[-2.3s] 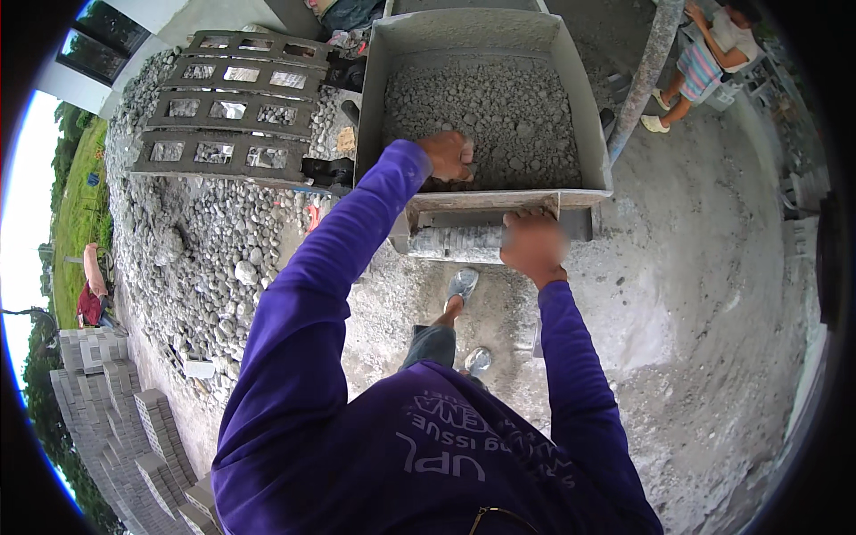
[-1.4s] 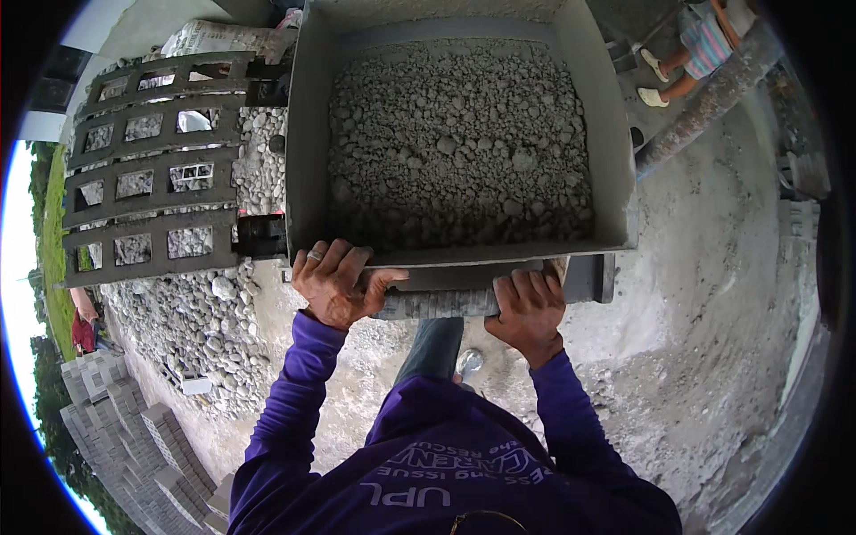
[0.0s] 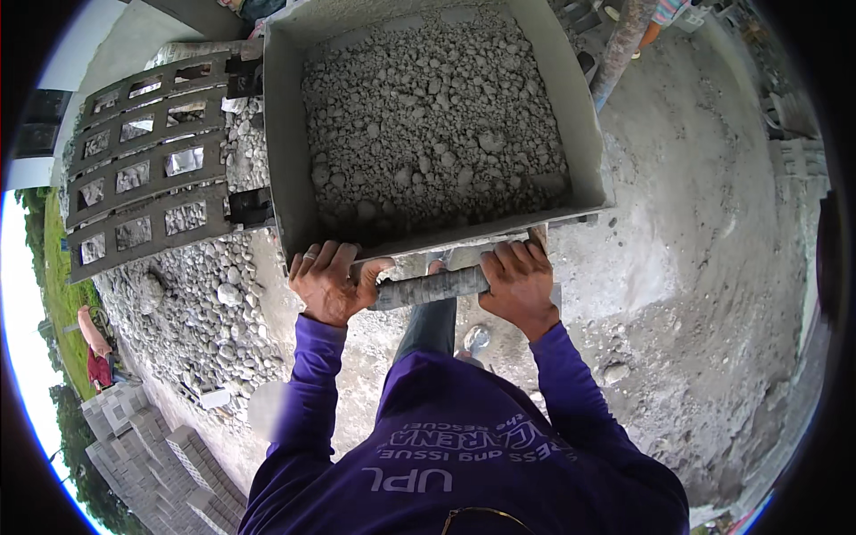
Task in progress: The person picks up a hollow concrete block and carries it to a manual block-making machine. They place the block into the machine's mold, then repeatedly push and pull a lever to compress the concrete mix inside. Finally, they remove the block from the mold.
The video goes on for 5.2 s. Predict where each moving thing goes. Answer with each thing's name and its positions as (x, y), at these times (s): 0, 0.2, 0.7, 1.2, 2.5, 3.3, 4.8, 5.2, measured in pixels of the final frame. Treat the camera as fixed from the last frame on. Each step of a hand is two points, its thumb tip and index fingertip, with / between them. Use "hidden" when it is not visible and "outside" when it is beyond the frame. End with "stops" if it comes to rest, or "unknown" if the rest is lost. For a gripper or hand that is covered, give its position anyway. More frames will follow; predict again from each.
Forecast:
metal concrete feed box with wrapped handle: (431, 131) (403, 30) outside (453, 178) (421, 109) outside stops
hinged metal mold lid with rectangular holes: (150, 160) (150, 160) (150, 160) (150, 160) (150, 160) (150, 160) (415, 97) (426, 114)
left hand: (390, 256)/(354, 253) (368, 113)/(328, 122) (359, 34)/(314, 46) (386, 246)/(346, 238) (383, 219)/(343, 219) (211, 46)/(213, 43) (551, 130)/(540, 113) (547, 107)/(520, 111)
right hand: (495, 283)/(489, 261) (474, 150)/(469, 132) (458, 67)/(452, 62) (487, 269)/(484, 254) (481, 253)/(485, 238) outside (588, 256)/(595, 246) outside/(515, 9)

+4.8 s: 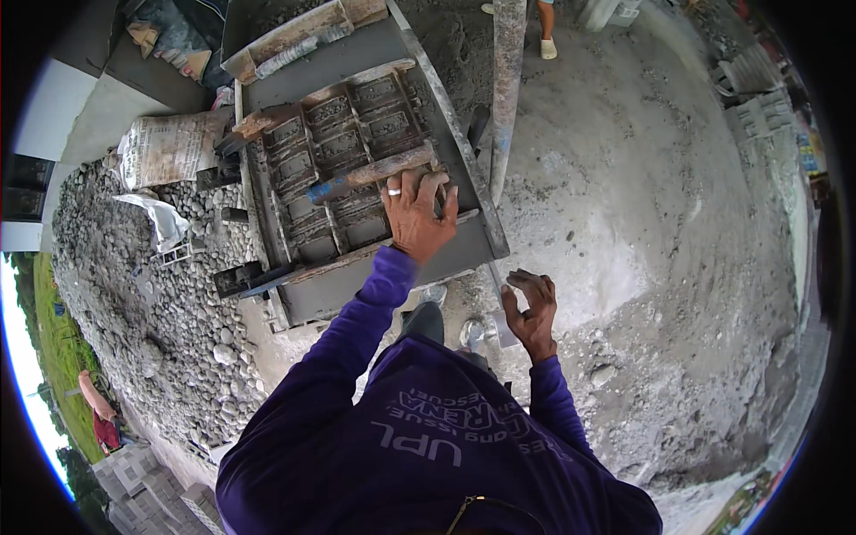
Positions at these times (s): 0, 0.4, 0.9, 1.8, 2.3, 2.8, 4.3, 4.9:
hinged metal mold lid with rectangular holes: (345, 171) (360, 183) (363, 202) (360, 202) (362, 204) (363, 206) (118, 246) (137, 273)
long rusty metal lever: (507, 80) (507, 80) (507, 80) (507, 80) (507, 80) (507, 80) (507, 80) (546, 52)
left hand: (447, 188)/(435, 175) (449, 163)/(428, 171) (456, 186)/(441, 177) (455, 180)/(440, 184) (452, 183)/(438, 183) (444, 186)/(438, 178) (55, 357)/(54, 319) (124, 347)/(132, 336)
right hand: (503, 286)/(508, 276) (395, 71)/(411, 76) (349, 61)/(378, 77) stops

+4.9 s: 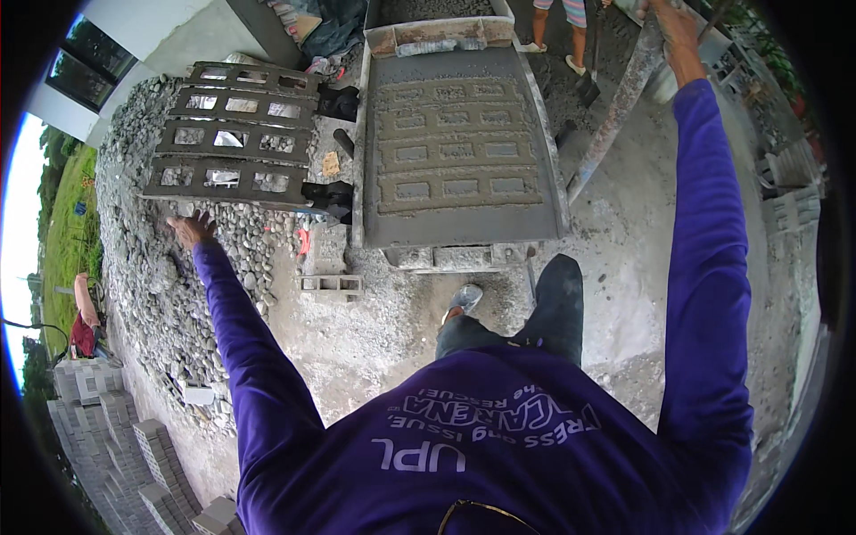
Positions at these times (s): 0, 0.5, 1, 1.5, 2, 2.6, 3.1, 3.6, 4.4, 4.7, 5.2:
long rusty metal lever: (629, 87) (693, 232) (659, 457) outside (553, 442) (547, 384) (543, 367) (543, 356) (531, 350) (532, 352) (542, 339)
thin metal rod: hidden hidden hidden hidden hidden hidden hidden (387, 287) (422, 225) stops
left hand: (169, 217)/(178, 216) (429, 435)/(429, 441) (395, 450)/(398, 448) (527, 462)/(529, 432) (570, 479)/(557, 475) (538, 489)/(542, 485) (362, 261)/(362, 247) (332, 286)/(336, 286) (327, 248)/(338, 241) (317, 274)/(328, 276) (374, 387)/(372, 392)
right hand: outside (729, 108)/(718, 108) unknown

